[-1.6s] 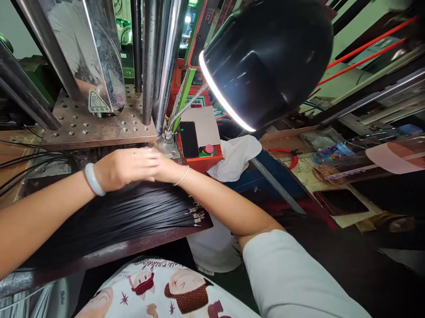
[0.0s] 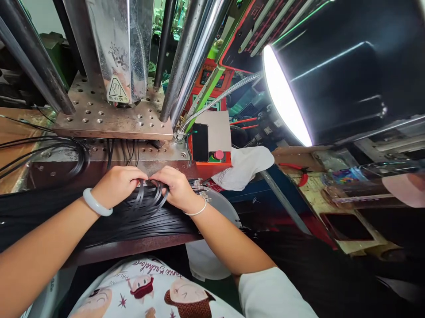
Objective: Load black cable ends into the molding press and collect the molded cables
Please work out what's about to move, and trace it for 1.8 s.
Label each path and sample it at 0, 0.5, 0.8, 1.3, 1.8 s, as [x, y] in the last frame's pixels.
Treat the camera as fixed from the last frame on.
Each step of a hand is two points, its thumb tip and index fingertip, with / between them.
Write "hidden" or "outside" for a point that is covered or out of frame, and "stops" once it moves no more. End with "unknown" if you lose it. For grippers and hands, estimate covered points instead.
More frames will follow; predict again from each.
right hand: [158, 183]/[147, 184] [161, 187]/[149, 185] [165, 183]/[154, 184] [166, 184]/[154, 182] [170, 189]/[164, 183]

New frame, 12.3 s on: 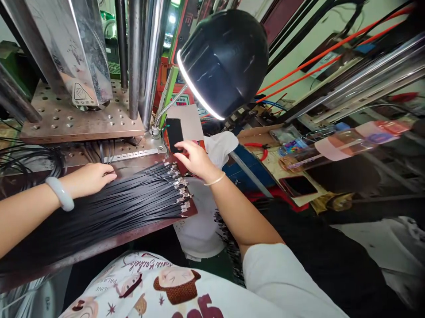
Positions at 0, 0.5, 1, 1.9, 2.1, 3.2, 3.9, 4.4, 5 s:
small bunch of black cables: hidden hidden hidden hidden [87, 157] [113, 168] [127, 176] [134, 183] [134, 187]
slotted metal jig bar: [136, 155] [136, 155] [136, 155] [126, 162] [123, 163] hidden hidden hidden hidden
left hand: [119, 181]/[113, 185] [124, 175]/[118, 183] [135, 176]/[118, 179] [126, 160]/[135, 162] [118, 139]/[123, 142] [128, 157]/[129, 153] [125, 160]/[132, 163] [124, 168]/[133, 170] [122, 170]/[130, 174]
right hand: [174, 154]/[172, 149] [197, 172]/[194, 169] [186, 168]/[183, 166] [130, 162]/[123, 158] [138, 167]/[132, 163] [135, 167]/[130, 170] [149, 170]/[142, 172] [140, 177]/[135, 179] [143, 180]/[138, 182]

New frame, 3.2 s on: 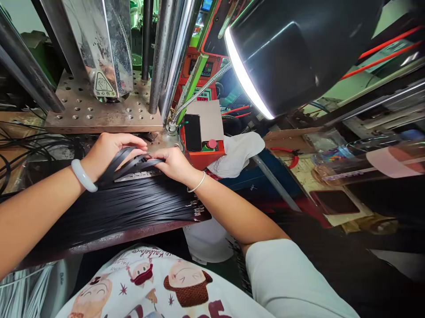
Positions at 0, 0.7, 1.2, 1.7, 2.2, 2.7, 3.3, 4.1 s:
small bunch of black cables: [127, 163] [141, 172] [147, 180] [147, 186] [151, 190] [144, 190] stops
left hand: [144, 153]/[145, 148] [141, 155]/[147, 158] [138, 163]/[147, 165] [137, 165]/[144, 170] [142, 172]/[147, 178] [133, 166]/[141, 171] [137, 170]/[140, 173] [126, 166]/[132, 169]
right hand: [149, 162]/[144, 166] [163, 167]/[156, 168] [154, 173]/[148, 175] [156, 177]/[151, 178] [171, 172]/[161, 169] [167, 174]/[155, 174] [181, 178]/[182, 179] [189, 173]/[187, 175]

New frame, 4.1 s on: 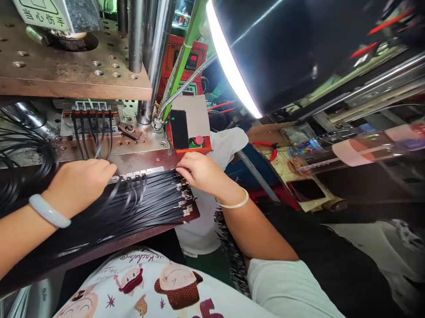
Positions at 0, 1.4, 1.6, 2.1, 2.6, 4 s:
small bunch of black cables: [93, 134] [93, 134] [93, 134] [93, 134] [109, 153] hidden
small bunch of black cables: [127, 193] [135, 192] [135, 191] [137, 195] [137, 195] hidden
slotted metal jig bar: [92, 107] [92, 107] [92, 107] [92, 107] [109, 137] hidden
left hand: [107, 172]/[114, 174] [110, 177]/[121, 168] [96, 168]/[104, 154] [65, 143]/[73, 136] [80, 135]/[82, 133] [107, 230]/[126, 192]
right hand: [176, 175]/[175, 176] [157, 170]/[151, 174] [156, 168]/[149, 172] [150, 148]/[141, 140] [119, 117]/[118, 121] unknown

